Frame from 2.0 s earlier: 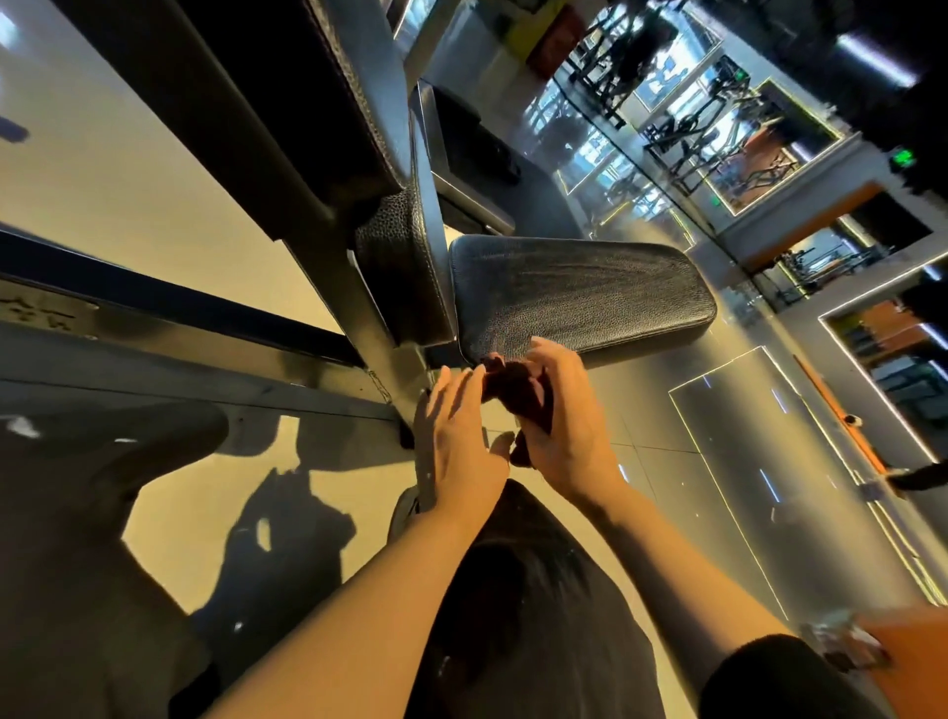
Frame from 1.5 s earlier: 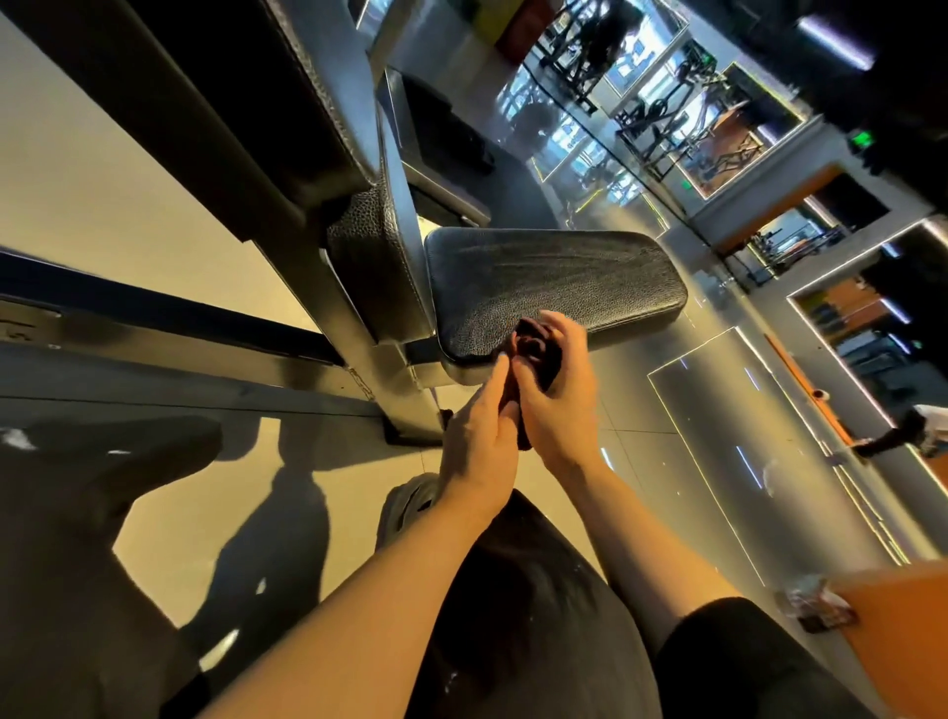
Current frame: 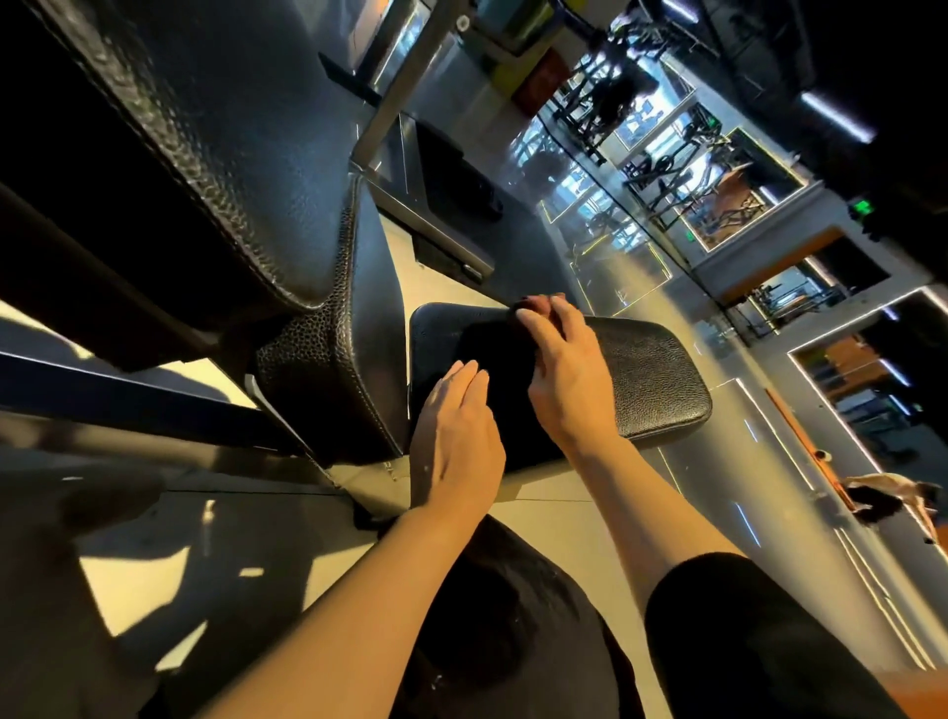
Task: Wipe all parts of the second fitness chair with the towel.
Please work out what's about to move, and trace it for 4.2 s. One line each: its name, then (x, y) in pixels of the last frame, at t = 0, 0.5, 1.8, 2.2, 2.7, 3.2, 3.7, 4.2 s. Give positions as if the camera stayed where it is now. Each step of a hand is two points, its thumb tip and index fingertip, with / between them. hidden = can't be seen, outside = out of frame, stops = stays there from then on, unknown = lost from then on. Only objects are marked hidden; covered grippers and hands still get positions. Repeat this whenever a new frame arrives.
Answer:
dark red-brown towel: (538, 307) (439, 310) (494, 403) (445, 436) (555, 445) (601, 463) (614, 497) outside
left hand: (474, 392)/(475, 349) (447, 386)/(443, 356) (426, 509)/(428, 435) (402, 536)/(407, 461) (420, 533)/(446, 456) (532, 511)/(577, 458) (577, 519)/(606, 458) outside
right hand: (529, 357)/(519, 314) (448, 351)/(425, 319) (491, 464)/(483, 422) (459, 511)/(435, 471) (547, 512)/(532, 468) (561, 519)/(579, 464) (602, 529)/(619, 482) outside

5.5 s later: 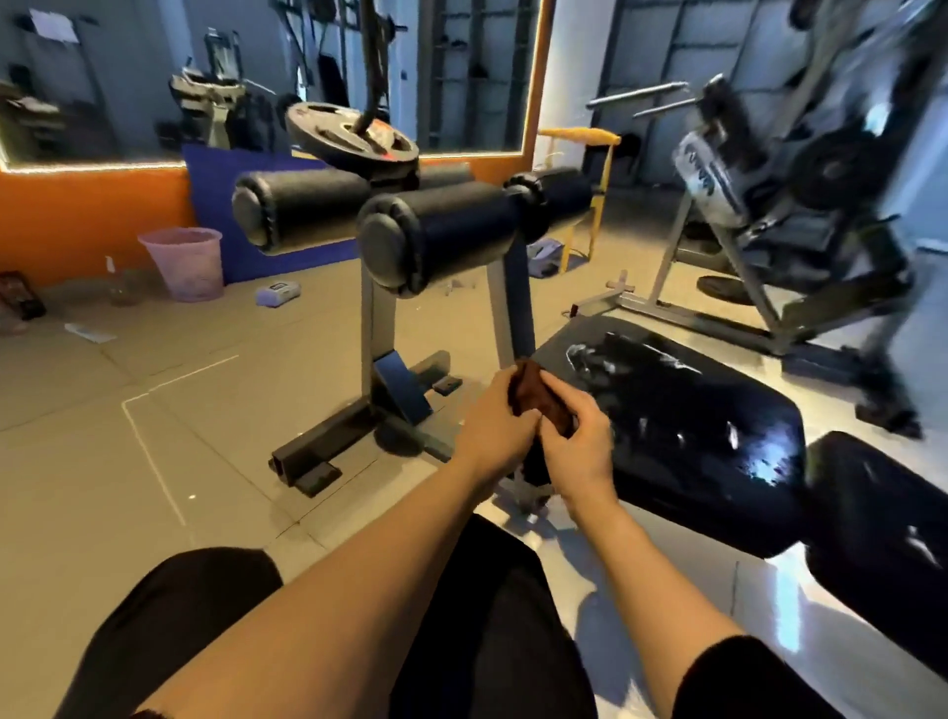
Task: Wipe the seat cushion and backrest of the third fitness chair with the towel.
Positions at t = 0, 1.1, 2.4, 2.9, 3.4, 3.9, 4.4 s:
dark red-brown towel: (536, 397) (582, 367) (573, 359) (582, 338) (584, 340) (583, 340) (600, 342)
left hand: (540, 412)/(529, 365) (542, 388)/(543, 372) (542, 381)/(545, 359) (543, 372)/(545, 352) (546, 359)/(550, 340) stops
right hand: (537, 418)/(540, 371) (568, 381)/(567, 363) (571, 376)/(559, 358) (576, 350)/(571, 336) (577, 350)/(573, 337) (579, 351)/(573, 338) (592, 353)/(591, 341)

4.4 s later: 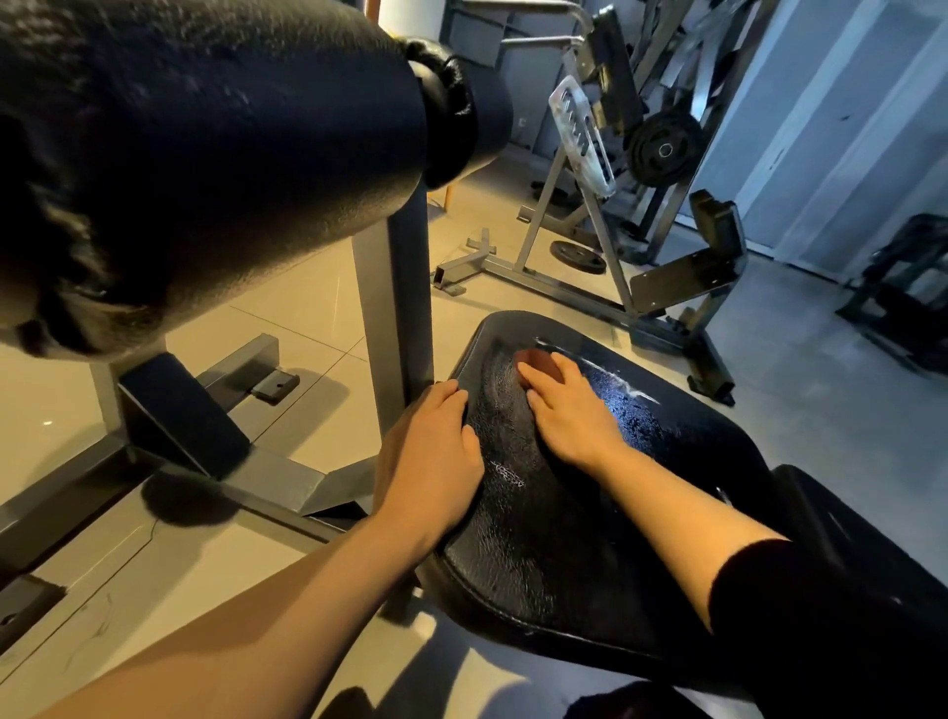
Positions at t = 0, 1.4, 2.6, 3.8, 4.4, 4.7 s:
dark red-brown towel: (536, 365) (487, 434) (464, 454) (750, 513) (759, 482) (697, 516)
left hand: (462, 410)/(461, 371) (433, 544)/(446, 484) (388, 579)/(428, 450) (653, 623)/(644, 590) (713, 631)/(698, 601) (725, 663)/(697, 614)
right hand: (528, 385)/(519, 359) (471, 469)/(468, 423) (473, 495)/(443, 456) (750, 543)/(724, 505) (751, 505)/(728, 471) (713, 551)/(671, 514)

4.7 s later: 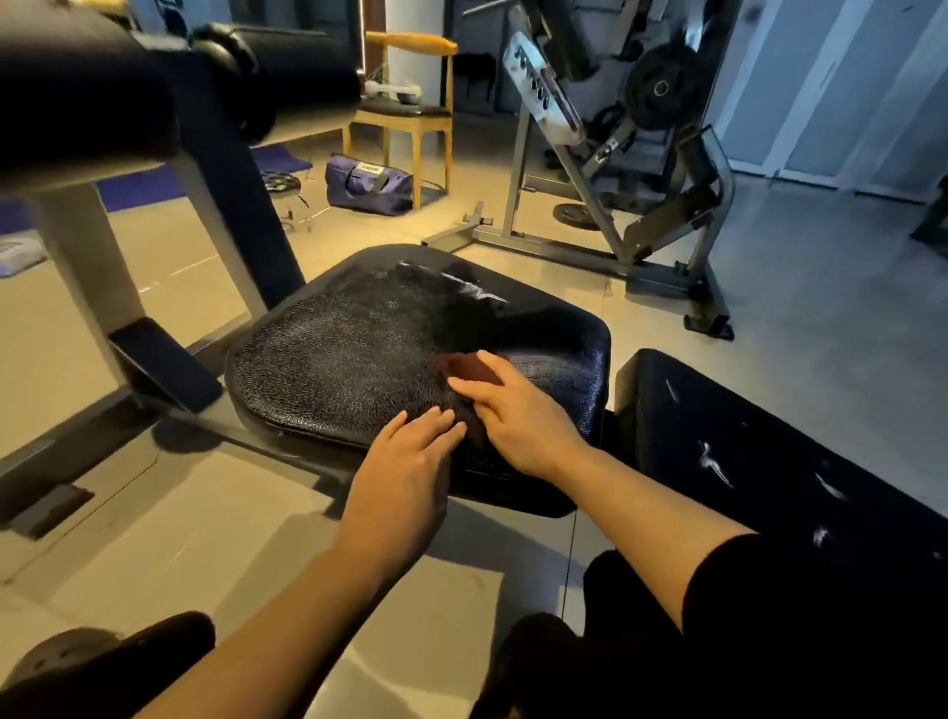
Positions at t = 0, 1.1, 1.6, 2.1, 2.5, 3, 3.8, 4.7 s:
dark red-brown towel: (470, 369) (562, 350) (556, 352) (562, 343) (568, 306) (526, 321) (477, 269) (461, 265)
left hand: (440, 458)/(456, 439) (526, 478)/(515, 453) (536, 461)/(524, 438) (534, 377)/(526, 346) (538, 366)/(530, 343) (528, 365)/(524, 342) (444, 324)/(440, 295) (442, 324)/(437, 298)
right hand: (478, 393)/(453, 371) (555, 371)/(543, 350) (543, 379)/(538, 353) (556, 366)/(549, 337) (553, 323)/(550, 303) (521, 345)/(513, 317) (461, 287)/(460, 270) (446, 284)/(444, 268)

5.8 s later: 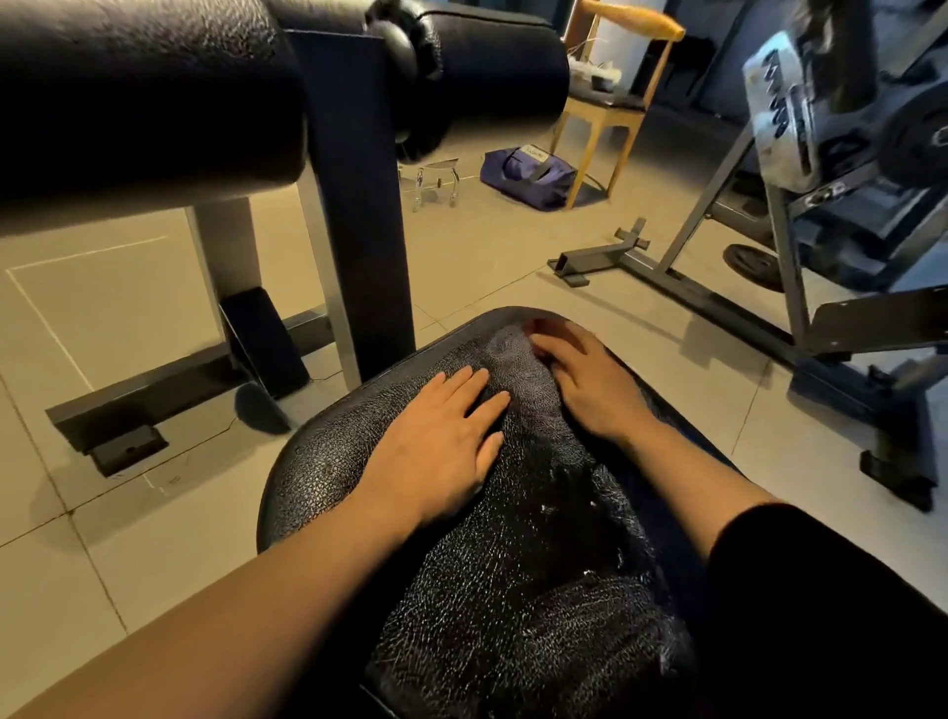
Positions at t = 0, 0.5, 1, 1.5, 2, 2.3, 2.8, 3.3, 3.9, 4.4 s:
dark red-brown towel: (551, 332) (525, 312) (499, 308) (575, 331) (717, 447) (716, 552) (674, 500) (535, 505) (540, 417) (534, 355)
left hand: (510, 421)/(514, 370) (508, 419)/(507, 361) (511, 418)/(509, 362) (527, 448)/(529, 422) (633, 557)/(629, 507) (625, 609)/(622, 531) (586, 634)/(596, 551) (533, 616)/(550, 545) (473, 571)/(484, 493) (435, 515)/(443, 440)
right hand: (551, 361)/(532, 332) (514, 335)/(499, 309) (496, 331)/(484, 306) (570, 353)/(557, 329) (709, 477)/(689, 442) (690, 595)/(677, 528) (661, 514)/(672, 463) (537, 528)/(536, 463) (546, 435)/(543, 387) (522, 366)/(527, 337)

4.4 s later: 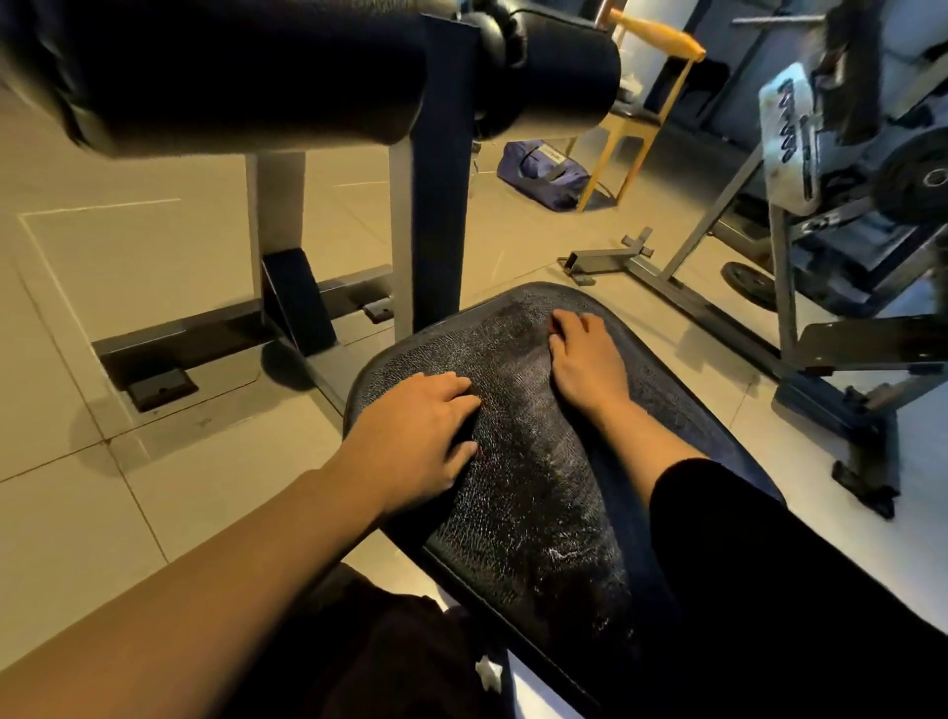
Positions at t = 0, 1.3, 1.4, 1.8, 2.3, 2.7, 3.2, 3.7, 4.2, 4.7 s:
dark red-brown towel: (566, 323) (433, 328) (453, 335) (455, 360) (578, 442) (641, 531) (680, 583) (694, 627) (677, 606) (689, 564)
left hand: (491, 434)/(496, 377) (441, 400)/(440, 354) (444, 411)/(445, 362) (460, 477)/(462, 428) (481, 573)/(481, 537) (483, 652)/(495, 584) (522, 701)/(539, 615) outside/(602, 641) (620, 677)/(611, 588) (597, 681)/(595, 593)
right hand: (556, 331)/(560, 308) (430, 354)/(414, 324) (454, 367)/(436, 335) (449, 384)/(438, 352) (565, 463)/(565, 427) (634, 554)/(625, 502) (665, 610)/(656, 549) (672, 648)/(713, 637) (677, 620)/(700, 545) (672, 587)/(659, 537)

